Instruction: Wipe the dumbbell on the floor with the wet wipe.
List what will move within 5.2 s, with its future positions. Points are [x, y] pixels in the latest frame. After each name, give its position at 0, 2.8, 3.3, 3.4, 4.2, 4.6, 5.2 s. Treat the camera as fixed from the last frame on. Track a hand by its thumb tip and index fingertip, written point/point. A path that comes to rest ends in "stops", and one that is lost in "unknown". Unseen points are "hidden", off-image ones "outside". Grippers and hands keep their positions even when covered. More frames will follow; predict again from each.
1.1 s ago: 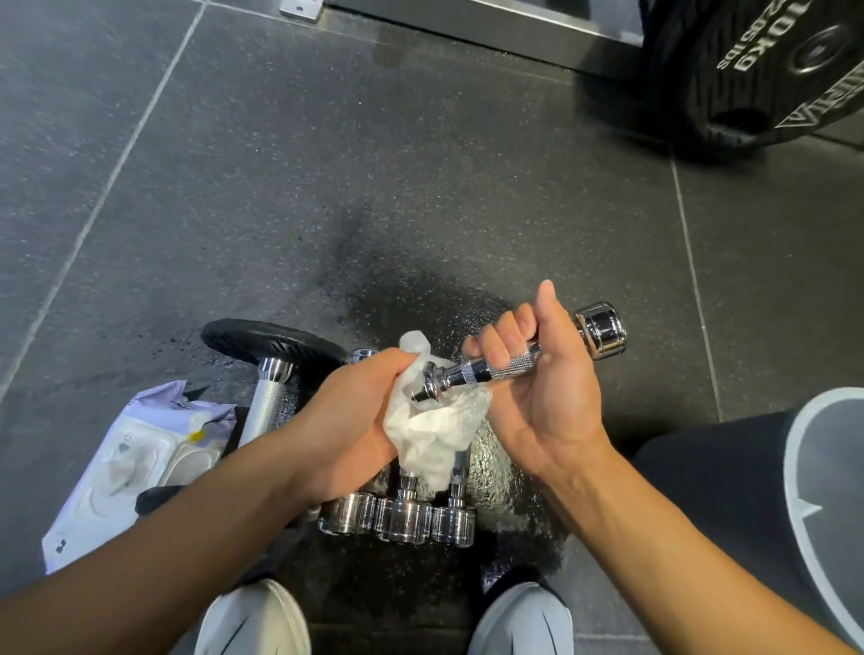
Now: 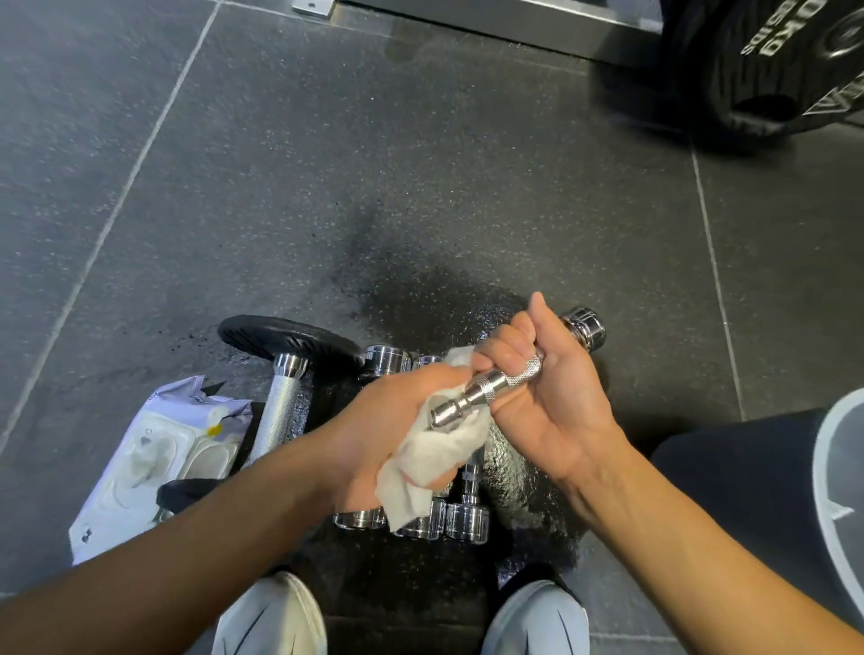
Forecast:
small chrome dumbbell: [517, 373] [521, 351] [490, 359] [483, 367] [421, 346] [402, 325] [395, 330]
white wet wipe: [429, 452] hidden [454, 456] [452, 445] [440, 382] [429, 357] [419, 343]
right hand: [531, 295]/[535, 338] [493, 280]/[532, 334] [465, 291]/[428, 329] [455, 302]/[420, 346] [478, 368]/[453, 401] [465, 432]/[484, 424] [397, 405]/[409, 384]

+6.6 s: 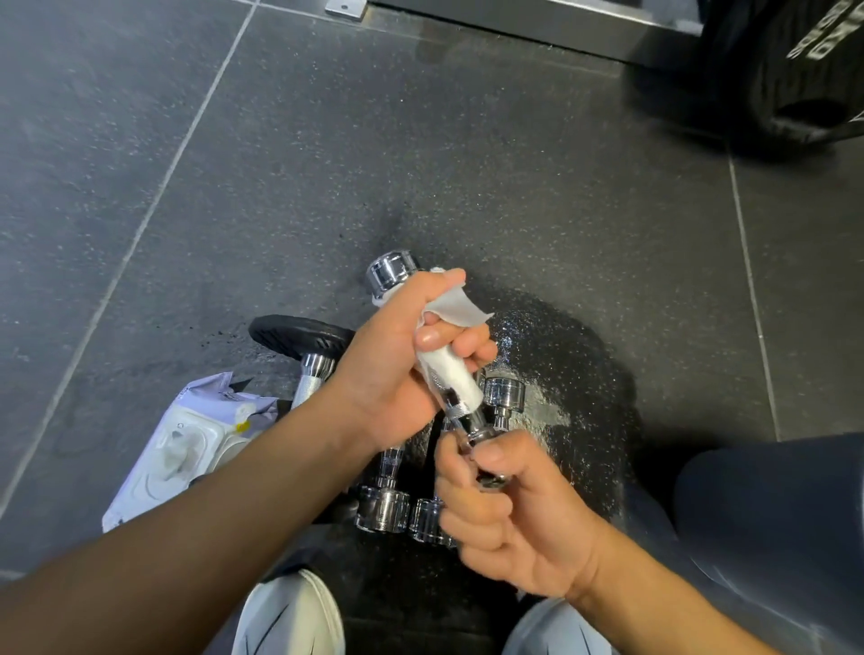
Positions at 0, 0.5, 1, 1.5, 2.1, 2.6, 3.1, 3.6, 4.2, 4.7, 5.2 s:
small chrome dumbbell: [440, 367] [438, 364] [435, 350] [458, 355] [430, 377] [427, 357] [415, 350] [424, 358] [443, 400] [437, 409] [454, 366]
white wet wipe: [443, 338] [445, 328] [436, 313] [453, 338] [396, 349] [414, 329] [405, 320] [381, 274] [423, 350] [389, 377] [413, 308]
left hand: [464, 278]/[428, 318] [468, 274]/[420, 318] [465, 272]/[425, 311] [479, 301]/[496, 318] [456, 286]/[404, 346] [461, 289]/[419, 328] [432, 270]/[402, 298] [425, 253]/[407, 269] [461, 350]/[382, 360] [453, 296]/[402, 370] [384, 251]/[432, 281]
right hand: [453, 457]/[464, 480] [446, 459]/[459, 480] [428, 456]/[455, 469] [491, 433]/[485, 456] [466, 450]/[464, 482] [429, 460]/[458, 478] [420, 454]/[451, 457] [430, 462]/[463, 464] [502, 487]/[537, 497] [482, 477]/[474, 438] [472, 458]/[476, 447]

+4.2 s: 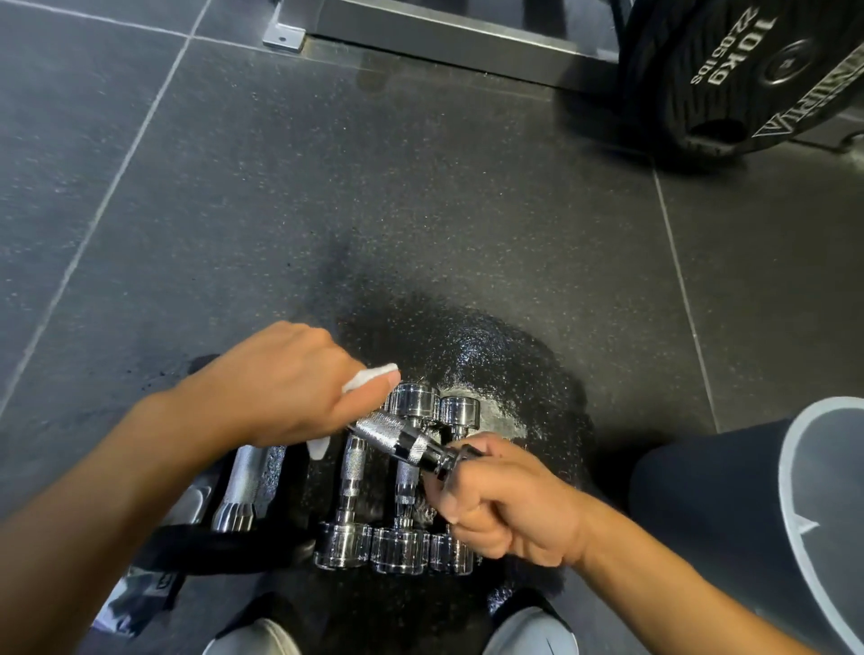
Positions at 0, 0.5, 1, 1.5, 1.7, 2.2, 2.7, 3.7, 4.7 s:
small chrome dumbbell: [383, 431] [382, 440] [395, 395] [379, 360] [386, 355] [401, 355] [468, 405] [493, 395] [478, 381]
white wet wipe: [362, 382] [332, 411] [353, 340] [375, 340] [390, 342] [409, 372] [429, 433] [444, 443] [422, 407]
left hand: [398, 380]/[323, 395] [391, 326]/[347, 402] [320, 285]/[370, 311] [414, 299]/[381, 359] [438, 321]/[439, 351] [443, 374]/[433, 377] [461, 468]/[454, 498] [455, 405]/[469, 420] [416, 354]/[448, 366]
right hand: [444, 514]/[482, 519] [429, 504]/[421, 465] [416, 486]/[422, 474] [393, 471]/[424, 473] [380, 445]/[405, 435] [392, 453]/[398, 387] [460, 336]/[407, 351] [492, 321]/[461, 351] [485, 297]/[456, 333]

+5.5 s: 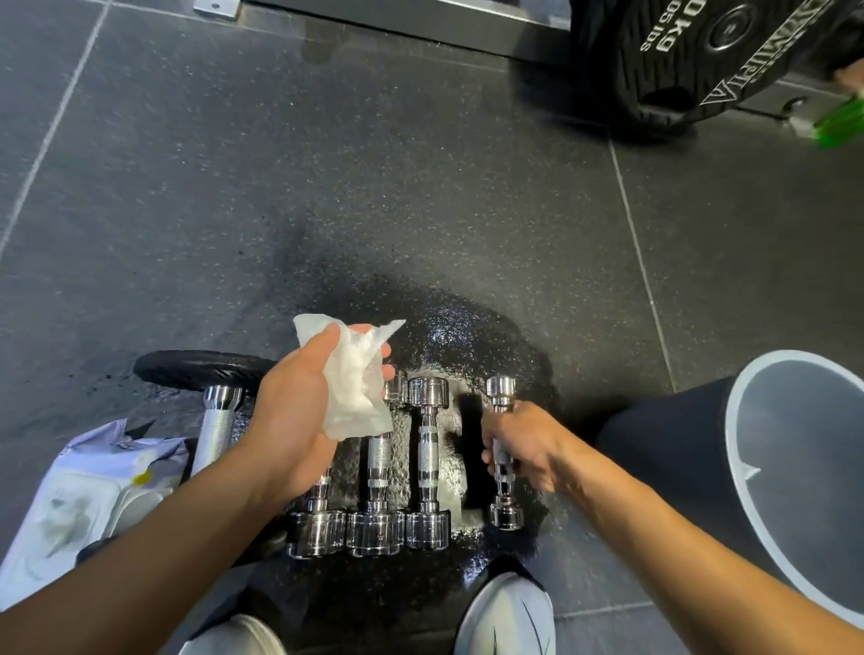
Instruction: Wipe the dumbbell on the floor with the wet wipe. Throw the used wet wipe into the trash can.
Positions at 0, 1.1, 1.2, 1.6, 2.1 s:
small chrome dumbbell: [504, 454] [464, 470] stops
white wet wipe: [351, 377] [379, 383] [385, 376] [430, 369] [672, 364]
left hand: [336, 328]/[370, 331] [365, 350]/[397, 330] [376, 348]/[403, 328] [407, 388]/[437, 345] [644, 338]/[660, 324]
right hand: [482, 433]/[482, 449] [415, 375]/[416, 355] [382, 385]/[404, 343] [439, 354]/[422, 338] [679, 378]/[693, 346]

